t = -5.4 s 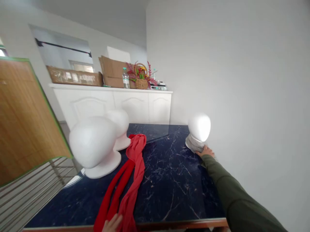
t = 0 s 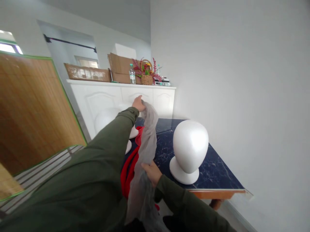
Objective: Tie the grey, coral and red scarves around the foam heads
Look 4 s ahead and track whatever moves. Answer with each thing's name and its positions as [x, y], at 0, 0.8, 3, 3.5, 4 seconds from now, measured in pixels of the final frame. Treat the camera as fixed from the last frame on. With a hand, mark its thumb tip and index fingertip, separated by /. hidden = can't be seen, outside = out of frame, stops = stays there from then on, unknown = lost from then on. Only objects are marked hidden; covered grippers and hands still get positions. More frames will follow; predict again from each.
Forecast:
white foam head: [190, 148] [191, 149] [73, 158] stops
grey scarf: [147, 153] [146, 160] stops
left hand: [144, 107]/[143, 101] [169, 176]/[167, 157] [156, 206]/[160, 197] [178, 174]/[181, 169] [178, 175]/[181, 170]
right hand: [142, 167]/[140, 161] [199, 173]/[200, 164] [171, 177]/[167, 173] [166, 180]/[165, 171] [166, 181]/[165, 172]

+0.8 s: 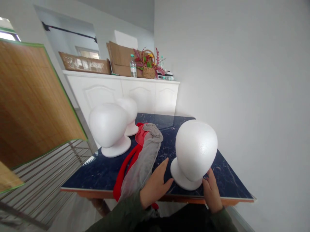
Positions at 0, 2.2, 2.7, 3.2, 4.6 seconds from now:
white foam head: [195, 152] [66, 157] stops
left hand: [171, 182]/[168, 160] [155, 215]/[159, 205] [180, 179]/[183, 173] stops
right hand: [203, 179]/[205, 168] [172, 181]/[168, 175] [167, 183]/[165, 174] stops

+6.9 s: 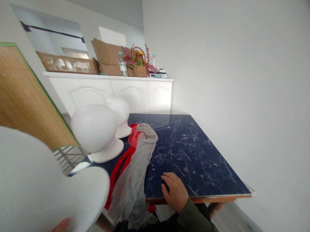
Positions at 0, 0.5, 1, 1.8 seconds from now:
white foam head: hidden [181, 144] [190, 150] [191, 151]
grey scarf: [137, 169] [137, 169] [137, 169] [147, 162]
right hand: [165, 185]/[161, 178] [185, 181]/[191, 164] [187, 175]/[190, 163] [167, 180]/[153, 187]

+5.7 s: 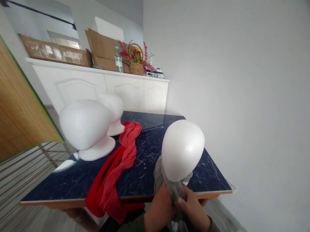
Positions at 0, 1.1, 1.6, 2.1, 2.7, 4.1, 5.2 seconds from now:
white foam head: [182, 151] [182, 151] [182, 151] [182, 151] [182, 151] [191, 119] [191, 114]
grey scarf: [173, 188] [168, 190] [175, 199] [178, 197] [182, 203] [200, 165] [198, 145]
right hand: [174, 198]/[172, 187] [196, 176]/[194, 172] [201, 177]/[202, 172] [193, 212]/[186, 205] [223, 193]/[221, 188] [203, 148]/[194, 137] [193, 135]/[197, 129]

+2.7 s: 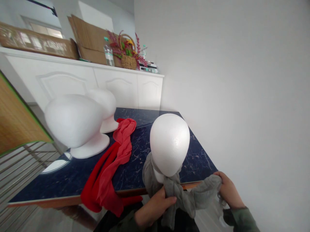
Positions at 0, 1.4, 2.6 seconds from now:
white foam head: [170, 146] [183, 114] [184, 111]
grey scarf: [177, 192] [193, 157] [192, 139]
left hand: [177, 199]/[179, 188] [178, 137]/[171, 125] [177, 129]/[174, 122]
right hand: [214, 181]/[212, 177] [196, 142]/[188, 132] [187, 130]/[191, 124]

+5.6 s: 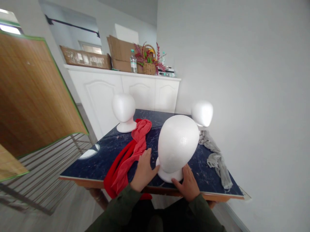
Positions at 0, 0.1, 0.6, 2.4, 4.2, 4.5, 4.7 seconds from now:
coral scarf: [136, 150] [138, 145] [142, 153] [173, 147] [163, 178] [162, 178] [167, 182]
right hand: [175, 179]/[183, 163] [175, 179]/[182, 163] [177, 183]/[169, 184] [227, 100]/[232, 110] [160, 186]/[160, 179] [164, 189]/[162, 178] [168, 186]/[166, 181]

